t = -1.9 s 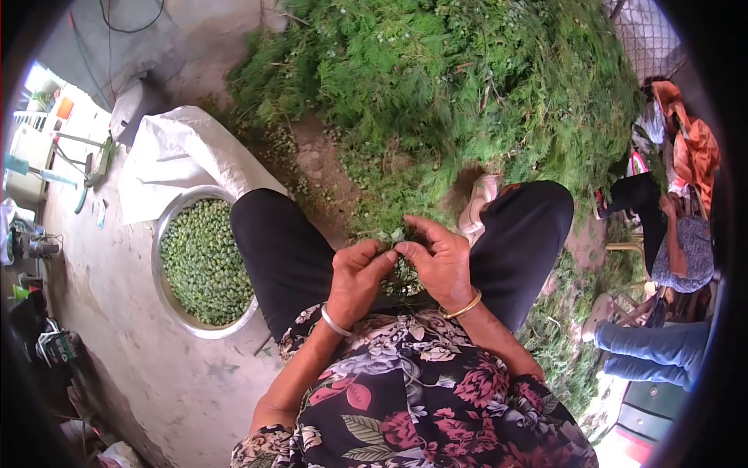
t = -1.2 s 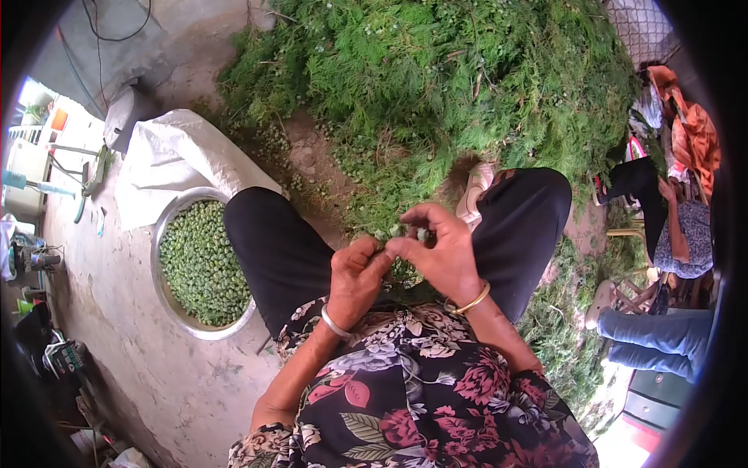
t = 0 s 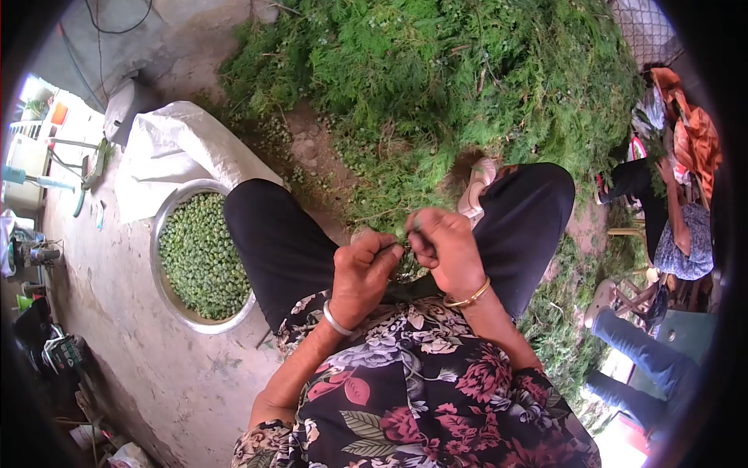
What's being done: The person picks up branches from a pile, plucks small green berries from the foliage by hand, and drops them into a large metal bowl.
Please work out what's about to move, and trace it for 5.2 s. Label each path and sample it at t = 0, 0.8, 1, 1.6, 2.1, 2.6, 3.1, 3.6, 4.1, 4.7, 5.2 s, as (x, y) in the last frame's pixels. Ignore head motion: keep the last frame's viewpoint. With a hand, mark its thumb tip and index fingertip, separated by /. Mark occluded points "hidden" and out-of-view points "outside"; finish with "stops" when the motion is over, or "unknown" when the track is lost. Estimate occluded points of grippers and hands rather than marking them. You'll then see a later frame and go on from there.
small green cypress sprig: (401, 260) (396, 258) (396, 254) (320, 232) (315, 237) (261, 176) (570, 170) hidden hidden hidden hidden
fan-shaped green cypress branch: hidden hidden hidden hidden hidden hidden hidden hidden hidden (420, 134) (397, 83)
handful of small green berries: (409, 241) (420, 240) (431, 235) (458, 223) (202, 196) hidden hidden hidden hidden hidden hidden
left hand: (395, 250)/(394, 247) (379, 249)/(386, 238) (380, 249)/(387, 239) (285, 213)/(291, 212) (284, 218)/(289, 218) (249, 171)/(261, 160) (325, 185)/(329, 188) (348, 168)/(352, 174) (366, 216)/(363, 214) (394, 171)/(395, 177) (372, 192)/(386, 201)
right hand: (426, 211)/(418, 225) (400, 243)/(404, 230) (408, 235)/(408, 231) (458, 198)/(452, 206) (228, 124)/(232, 98) (303, 277)/(309, 283) (596, 244)/(585, 242) (629, 261)/(614, 253) (504, 119)/(501, 120) (488, 130)/(488, 132) (466, 143)/(463, 138)

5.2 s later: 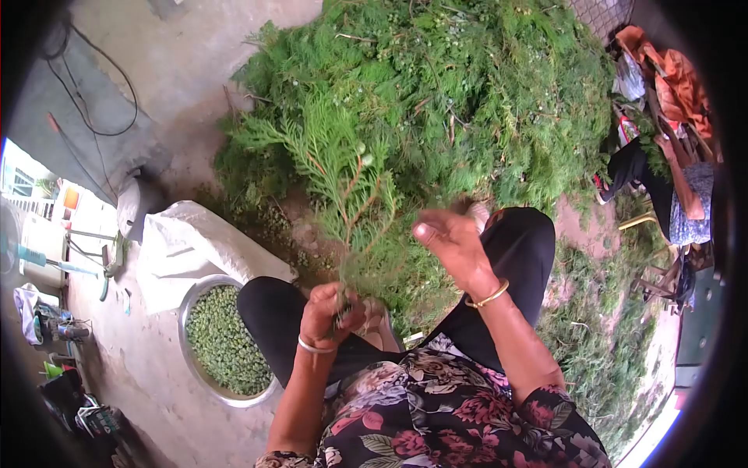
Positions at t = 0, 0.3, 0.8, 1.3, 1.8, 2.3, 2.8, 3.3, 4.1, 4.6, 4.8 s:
fan-shaped green cypress branch: (341, 193) (361, 238) (297, 293) (296, 307) (322, 302) (313, 300) (319, 301) (325, 304) (299, 312) (350, 306) (333, 307)
left hand: (337, 298)/(352, 301) (339, 349)/(350, 344) (307, 313)/(308, 296) (311, 326)/(319, 310) (342, 324)/(349, 312) (325, 316)/(329, 312) (339, 316)/(340, 309) (344, 325)/(347, 320) (300, 300)/(303, 300) (363, 345)/(357, 328) (349, 343)/(347, 330)
right hand: (416, 232)/(419, 222) (366, 277)/(363, 265) (351, 334)/(367, 313) (323, 323)/(328, 290) (351, 288)/(353, 270) (450, 211)/(444, 208) (349, 303)/(355, 295) (356, 286)/(363, 285) (357, 340)/(360, 337) (370, 309)/(373, 308) (395, 282)/(394, 285)

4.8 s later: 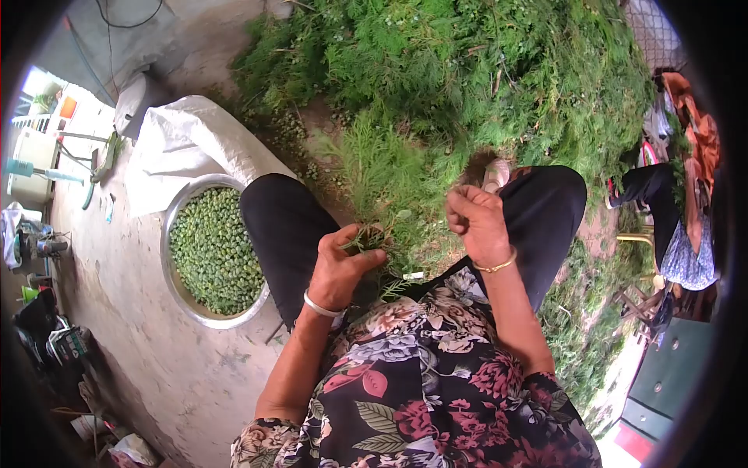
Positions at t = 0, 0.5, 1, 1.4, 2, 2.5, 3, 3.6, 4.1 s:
fan-shaped green cypress branch: (374, 211) (376, 211) (387, 219) (363, 217) (299, 199) (643, 185) hidden hidden hidden
left hand: (384, 256)/(383, 241) (385, 262)/(382, 247) (388, 259)/(386, 242) (371, 243)/(373, 236) (315, 194)/(309, 188) (359, 179)/(365, 183) (383, 167)/(383, 169) (387, 197)/(383, 187) (399, 210)/(405, 198)
right hand: (448, 196)/(445, 200) (399, 218)/(410, 224) (441, 197)/(439, 196) (334, 132)/(306, 114) (355, 244)/(360, 245) (654, 228)/(650, 223) (560, 116)/(546, 120) (510, 92)/(504, 100) (505, 96)/(503, 100)

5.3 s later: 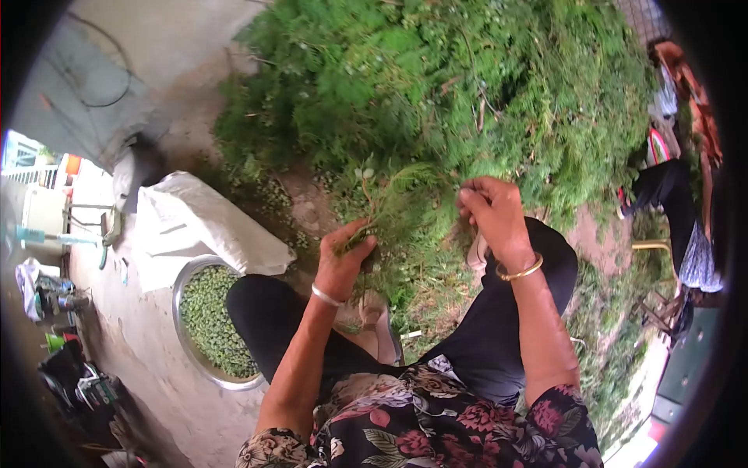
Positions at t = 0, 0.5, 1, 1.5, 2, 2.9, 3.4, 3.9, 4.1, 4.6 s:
thin green cypress sprig: (380, 211) (350, 345) (345, 391) (338, 378) (277, 335) (252, 338) (276, 344) (288, 342) (291, 342) (283, 343)
left hand: (374, 244)/(374, 231) (336, 369)/(337, 348) (335, 418)/(337, 387) (322, 395)/(324, 384) (249, 328)/(253, 316) (279, 370)/(276, 356) (291, 379)/(290, 364) (287, 365)/(288, 349) (288, 362)/(292, 342) (284, 372)/(290, 353)
right hand: (464, 193)/(463, 194) (365, 367)/(351, 334) (345, 370)/(347, 354) (403, 316)/(410, 320) (408, 325)/(401, 325) (302, 331)/(307, 317) (339, 364)/(328, 357) (331, 366)/(322, 345) (330, 374)/(322, 352) (333, 368)/(326, 362)

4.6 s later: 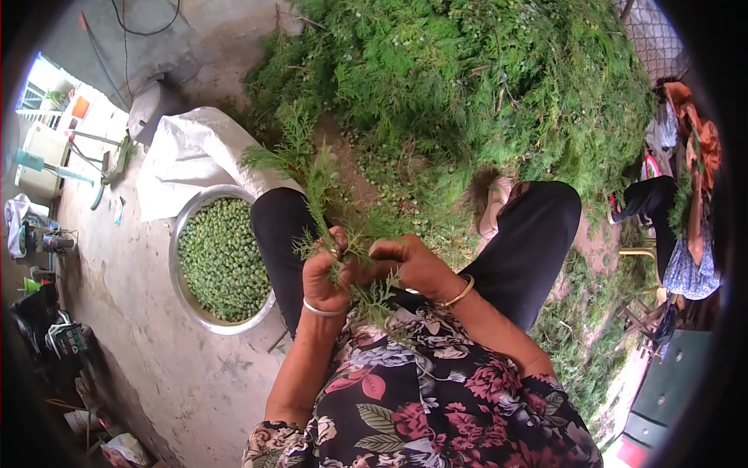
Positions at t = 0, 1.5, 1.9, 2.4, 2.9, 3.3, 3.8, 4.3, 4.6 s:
thin green cypress sprig: (330, 228) (351, 244) (323, 237) (346, 227) (306, 226) (356, 232) (339, 228) (558, 225) hidden
handful of small green berries: hidden hidden hidden (388, 223) (372, 197) (357, 172) hidden hidden hidden
left hand: (330, 253)/(337, 236) (347, 245)/(344, 240) (308, 249)/(318, 257) (327, 261)/(338, 277) (292, 261)/(303, 264) (350, 231)/(349, 224) (339, 229)/(340, 222) (359, 200)/(365, 203) (369, 162)/(373, 166)
right hand: (374, 264)/(365, 261) (386, 279)/(390, 275) (417, 240)/(406, 239) (383, 199)/(374, 201) (451, 172)/(438, 185) (400, 117)/(344, 149) (332, 242)/(348, 221) (579, 225)/(577, 225) (631, 320)/(639, 323)

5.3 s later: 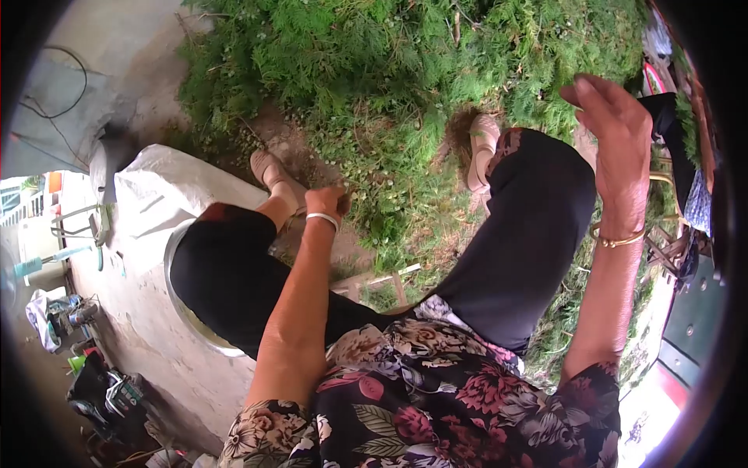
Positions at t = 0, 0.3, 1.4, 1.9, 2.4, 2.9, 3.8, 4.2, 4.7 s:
cypress branch with thick woody stem: hidden (379, 213) (394, 188) (385, 128) (414, 62) (377, 85) outside (323, 45) outside
left hand: (339, 187)/(340, 189) (357, 218)/(348, 221) (392, 230)/(387, 226) (376, 197)/(382, 190) (425, 199)/(432, 188) (365, 178)/(361, 168) (355, 94)/(353, 52) (364, 111)/(371, 65) (344, 145)/(363, 90)
right hand: (585, 84)/(580, 81) (432, 42)/(438, 45) (411, 51)/(419, 49) (421, 56)/(426, 55) (423, 46)/(430, 44) (421, 51)/(426, 53) (374, 37)/(352, 13) (355, 29)/(339, 20) (367, 40)/(363, 29)

